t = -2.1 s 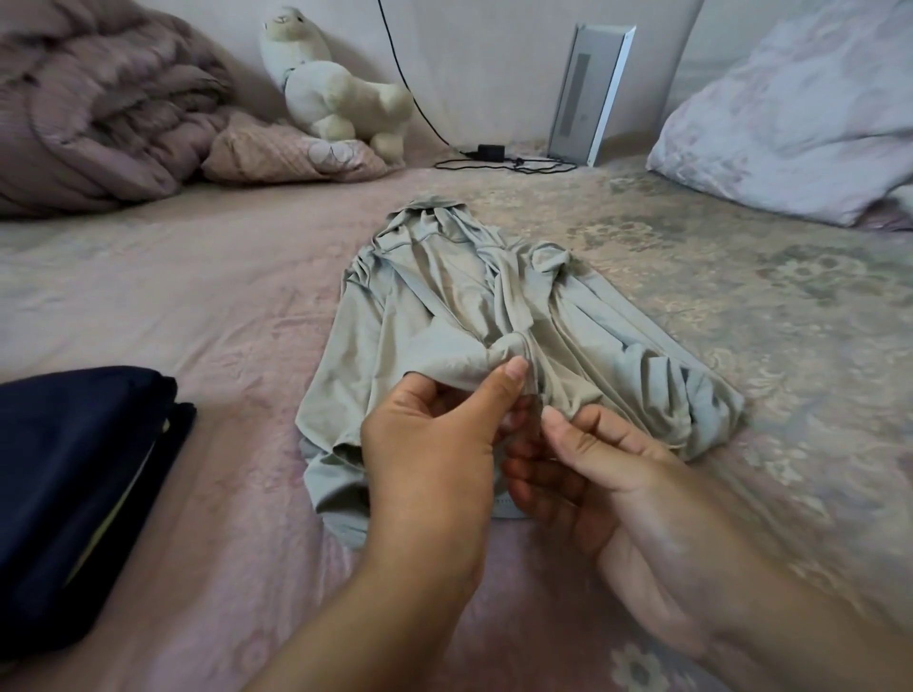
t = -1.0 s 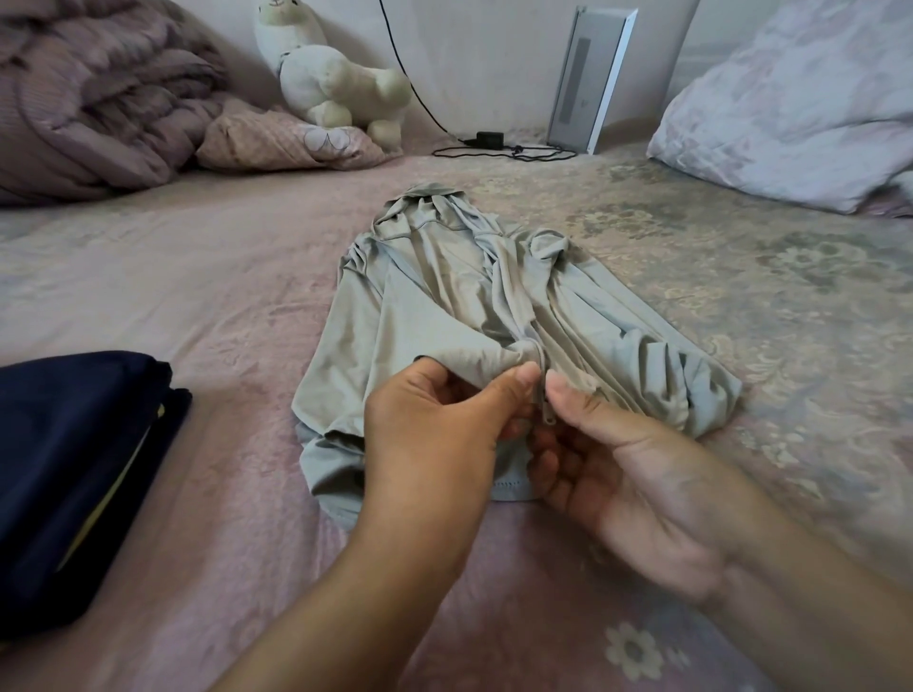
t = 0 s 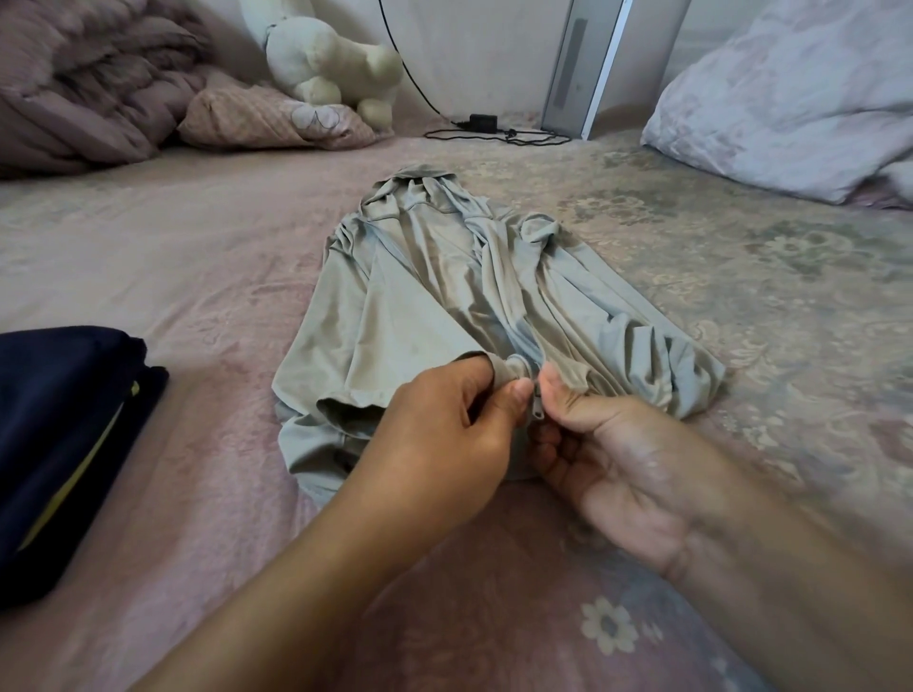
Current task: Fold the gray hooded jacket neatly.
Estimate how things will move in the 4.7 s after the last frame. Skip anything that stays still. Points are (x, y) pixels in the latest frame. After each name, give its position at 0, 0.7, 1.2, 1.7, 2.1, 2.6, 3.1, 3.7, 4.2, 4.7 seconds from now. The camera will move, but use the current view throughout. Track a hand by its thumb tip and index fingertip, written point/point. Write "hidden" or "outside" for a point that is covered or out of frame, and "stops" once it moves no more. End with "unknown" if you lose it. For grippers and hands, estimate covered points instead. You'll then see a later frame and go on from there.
gray hooded jacket: (478, 302) (471, 300) (467, 303) (467, 306) (474, 288) (482, 232) (482, 172) (472, 216) (467, 221) (465, 227)
left hand: (529, 371)/(500, 431) (540, 383)/(539, 386) (521, 373)/(516, 375) (525, 387)/(522, 396) (491, 355)/(488, 360) (493, 299)/(497, 296) (452, 208)/(461, 215) (456, 228)/(456, 229) (447, 229)/(448, 232) (422, 191)/(428, 195)
right hand: (533, 377)/(524, 380) (536, 374)/(486, 393) (518, 409)/(490, 428) (508, 429)/(512, 463) (498, 464)/(514, 499) (511, 402)/(524, 409) (542, 362)/(548, 359) (470, 230)/(479, 256) (474, 250)/(484, 235) (495, 306)/(508, 266)

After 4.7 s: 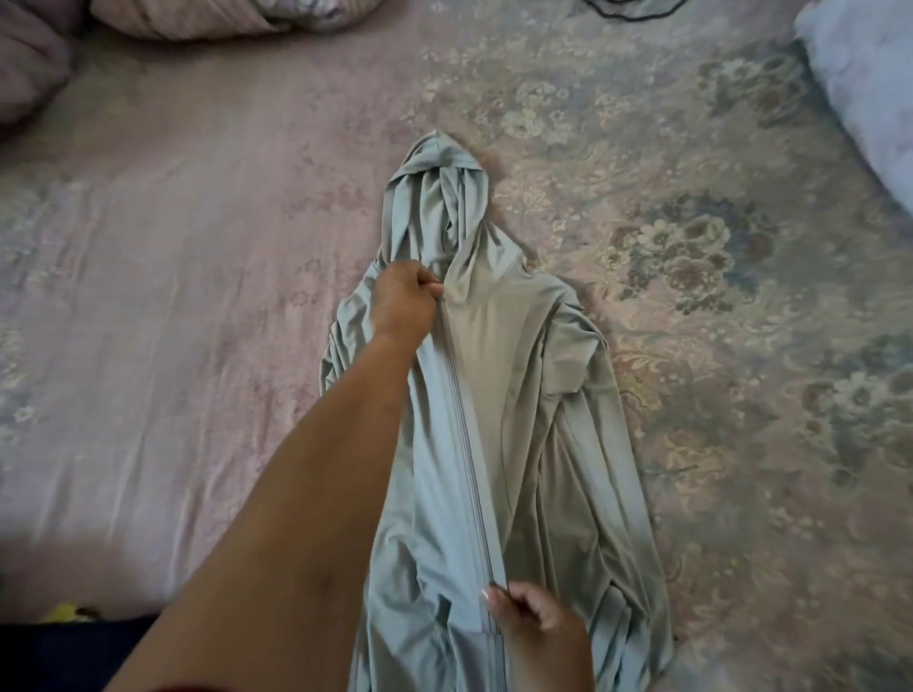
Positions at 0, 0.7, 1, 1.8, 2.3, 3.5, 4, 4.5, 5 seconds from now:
gray hooded jacket: (468, 425) (471, 465) (464, 472) (471, 615) (464, 639) (477, 615) (487, 643) (490, 657) (486, 640)
left hand: (430, 288)/(437, 293) (438, 601)/(418, 556) outside outside outside outside outside outside outside
right hand: (478, 593)/(489, 616) (609, 599)/(634, 560) outside/(585, 655) outside outside outside outside outside outside

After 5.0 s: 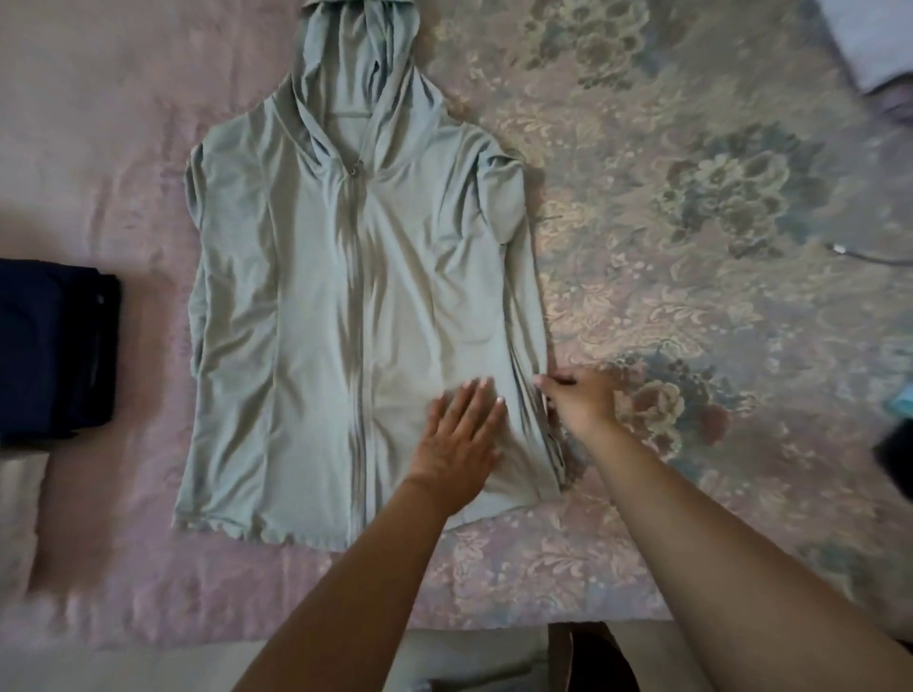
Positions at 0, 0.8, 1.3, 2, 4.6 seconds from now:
gray hooded jacket: (359, 321) (375, 316) (410, 313) (444, 311) hidden
left hand: (491, 448)/(495, 395) (628, 386)/(596, 360) (693, 357)/(674, 356) outside unknown
right hand: (534, 379)/(537, 386) (644, 324)/(647, 329) (683, 324)/(676, 344) outside unknown

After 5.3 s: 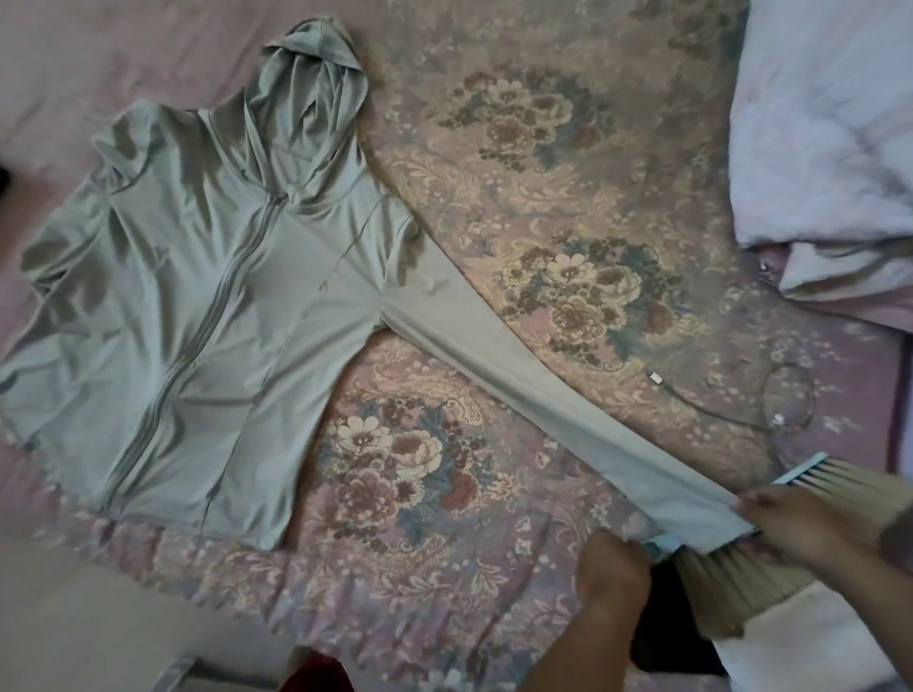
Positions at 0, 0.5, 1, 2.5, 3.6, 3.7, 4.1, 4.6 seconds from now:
gray hooded jacket: (214, 317) (230, 318) (230, 318) (237, 324) (131, 266) (37, 218) (184, 297) (212, 297)
left hand: (619, 530)/(608, 532) (583, 454)/(600, 472) (671, 574)/(673, 584) (186, 334)/(220, 291) outside outside (121, 297)/(159, 273) (126, 338)/(120, 313)
right hand: (738, 508)/(739, 525) (695, 510)/(700, 523) (730, 553)/(742, 561) (371, 372)/(370, 330) (132, 302)/(156, 260) (133, 279)/(164, 250) (223, 286)/(237, 293) (183, 305)/(163, 314)

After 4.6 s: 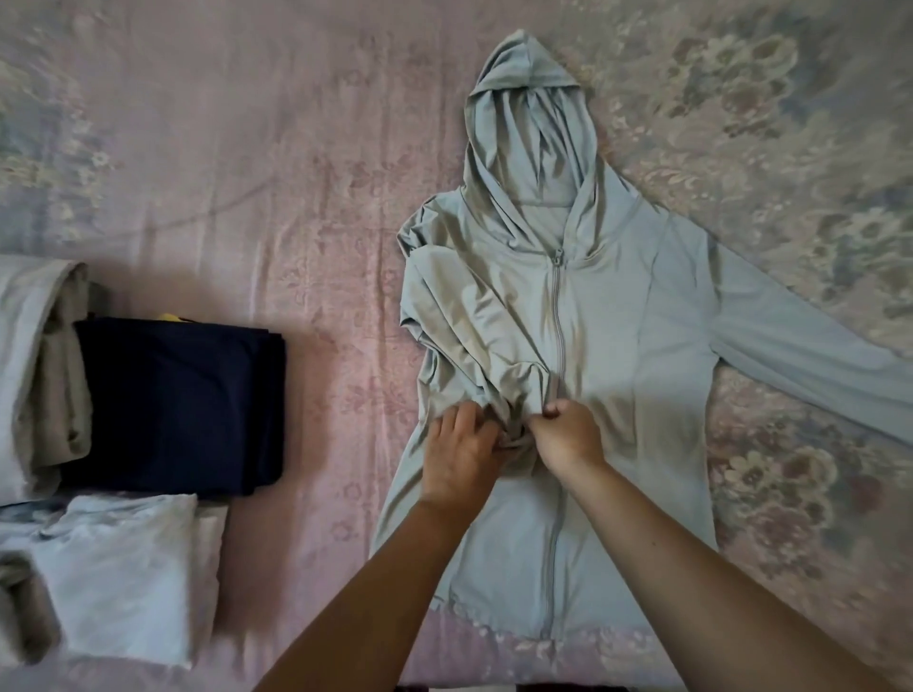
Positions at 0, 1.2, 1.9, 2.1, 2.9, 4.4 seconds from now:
gray hooded jacket: (559, 392) (495, 569) (500, 432) (496, 436) (489, 495) (506, 476)
left hand: (504, 467)/(490, 444) outside outside outside outside outside
right hand: (531, 411)/(539, 430) (431, 250)/(417, 252) (380, 573)/(388, 514) (387, 657)/(382, 597) outside (380, 636)/(389, 560)

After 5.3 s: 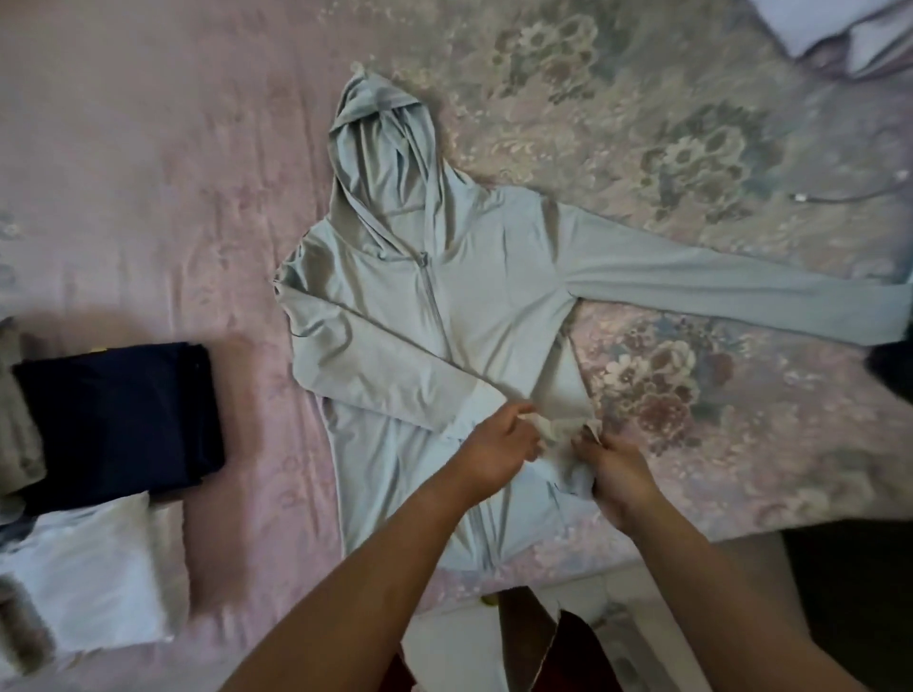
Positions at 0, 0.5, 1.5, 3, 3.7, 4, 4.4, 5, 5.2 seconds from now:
gray hooded jacket: (439, 368) (448, 369) (446, 363) (461, 371) (462, 383) (457, 389) (457, 389) (488, 378) (496, 372)
left hand: (534, 421)/(540, 413) (381, 370)/(367, 337) (480, 468)/(477, 421) (464, 505)/(465, 456) (406, 603)/(400, 550) (486, 543)/(477, 480) (644, 422)/(633, 380) (683, 398)/(674, 350) (728, 360)/(693, 344)
right hand: (573, 437)/(562, 434) (637, 477)/(638, 484) (577, 456)/(577, 448) (485, 514)/(486, 465) (500, 626)/(510, 559) (574, 518)/(574, 466) (744, 395)/(722, 365) (875, 287)/(855, 274) (848, 291)/(829, 276)

